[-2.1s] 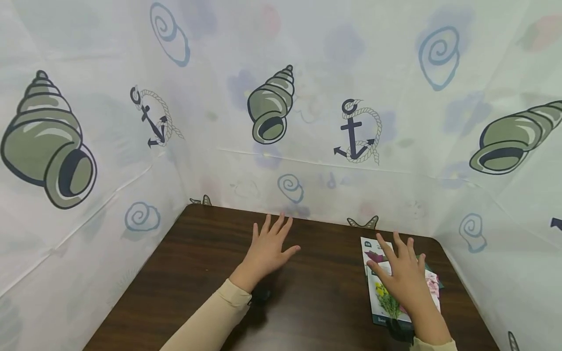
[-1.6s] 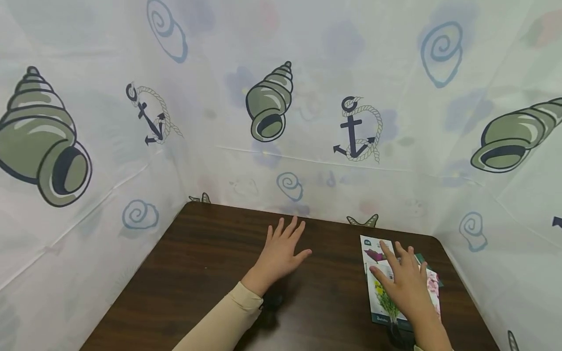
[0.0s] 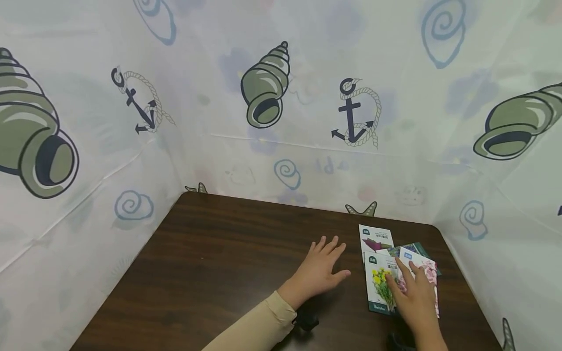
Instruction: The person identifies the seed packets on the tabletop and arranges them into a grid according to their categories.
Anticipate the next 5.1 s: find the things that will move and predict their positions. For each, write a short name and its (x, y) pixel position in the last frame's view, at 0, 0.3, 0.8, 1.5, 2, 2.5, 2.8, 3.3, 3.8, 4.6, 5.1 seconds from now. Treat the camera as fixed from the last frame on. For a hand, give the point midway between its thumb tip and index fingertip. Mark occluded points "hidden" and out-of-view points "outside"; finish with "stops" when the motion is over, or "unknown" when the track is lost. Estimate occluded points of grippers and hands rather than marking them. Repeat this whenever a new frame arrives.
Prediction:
yellow flower seed packet: (382, 283) (382, 283) (382, 283) (385, 278) (382, 278) (375, 277) (360, 269) (341, 260) (337, 262) (334, 261) (332, 259)
left hand: (340, 257) (351, 261) (370, 276) (380, 292) (375, 297) (366, 293) (353, 283) (335, 275) (337, 269) (335, 267) (334, 265)

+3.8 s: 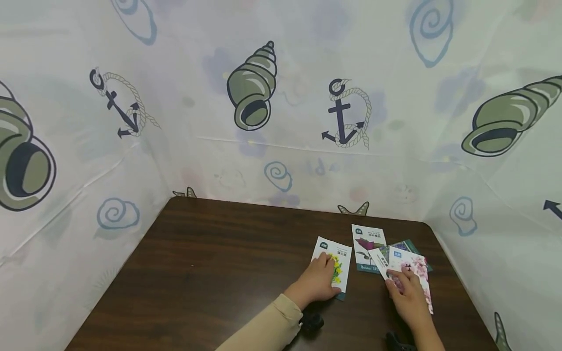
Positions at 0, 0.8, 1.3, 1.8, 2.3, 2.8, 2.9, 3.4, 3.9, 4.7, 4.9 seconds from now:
yellow flower seed packet: (329, 266) (327, 265) (325, 263) (316, 256) (310, 252) (301, 246) (298, 245) (291, 241) (280, 237) (266, 232) (263, 232)
left hand: (329, 273) (327, 270) (327, 269) (319, 261) (313, 256) (305, 250) (303, 249) (294, 245) (284, 240) (269, 236) (266, 235)

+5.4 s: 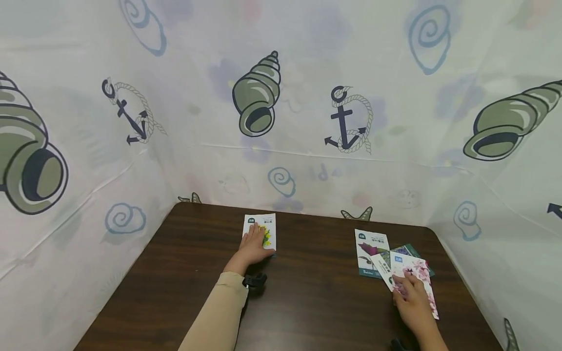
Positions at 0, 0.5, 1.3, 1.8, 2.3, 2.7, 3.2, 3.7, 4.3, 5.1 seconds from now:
pink blossom seed packet: (413, 285) (413, 284) (407, 281) (413, 282) (400, 276) (388, 273) (377, 273) (368, 275) (357, 275) (346, 277)
right hand: (385, 283) (388, 284) (401, 289) (403, 285) (395, 282) (382, 281) (371, 285) (359, 285) (350, 288) (340, 290)

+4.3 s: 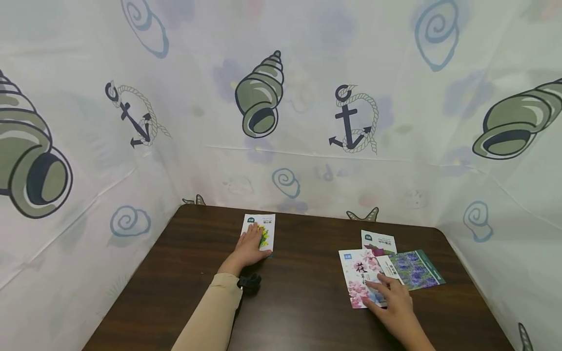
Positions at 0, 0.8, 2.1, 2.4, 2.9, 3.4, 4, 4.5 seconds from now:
pink blossom seed packet: (364, 278) (352, 280) (339, 272) (332, 266) (319, 259) (310, 250) (302, 239) (303, 238)
right hand: (357, 291) (346, 293) (328, 288) (322, 281) (308, 274) (299, 264) (292, 253) (294, 252)

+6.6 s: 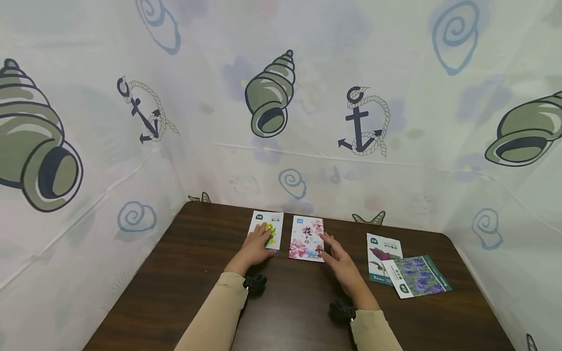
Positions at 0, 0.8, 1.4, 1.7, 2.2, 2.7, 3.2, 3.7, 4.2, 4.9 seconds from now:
green lavender seed packet: (417, 276) (417, 276) (417, 276) (417, 276) (417, 276) (417, 275) (418, 274) (417, 275) (412, 276) (404, 277)
right hand: (314, 243) (339, 246) (365, 257) (380, 264) (397, 270) (395, 275) (395, 280) stops

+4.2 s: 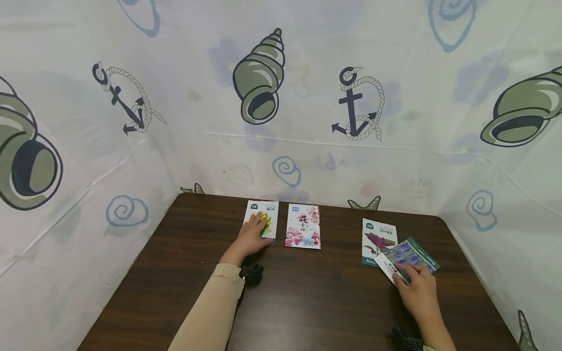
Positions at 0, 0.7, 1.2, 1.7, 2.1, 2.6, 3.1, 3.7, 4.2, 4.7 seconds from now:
green lavender seed packet: (407, 261) (399, 263) (389, 262) (376, 264) (364, 268) (355, 274) (348, 279) (334, 284) (324, 285) (310, 285)
purple water lily seed packet: (379, 244) (377, 243) (375, 242) (373, 241) (369, 244) stops
right hand: (387, 270) (390, 269) (385, 267) (371, 272) (361, 274) (350, 280) (337, 284) (323, 290) (315, 290) (300, 290)

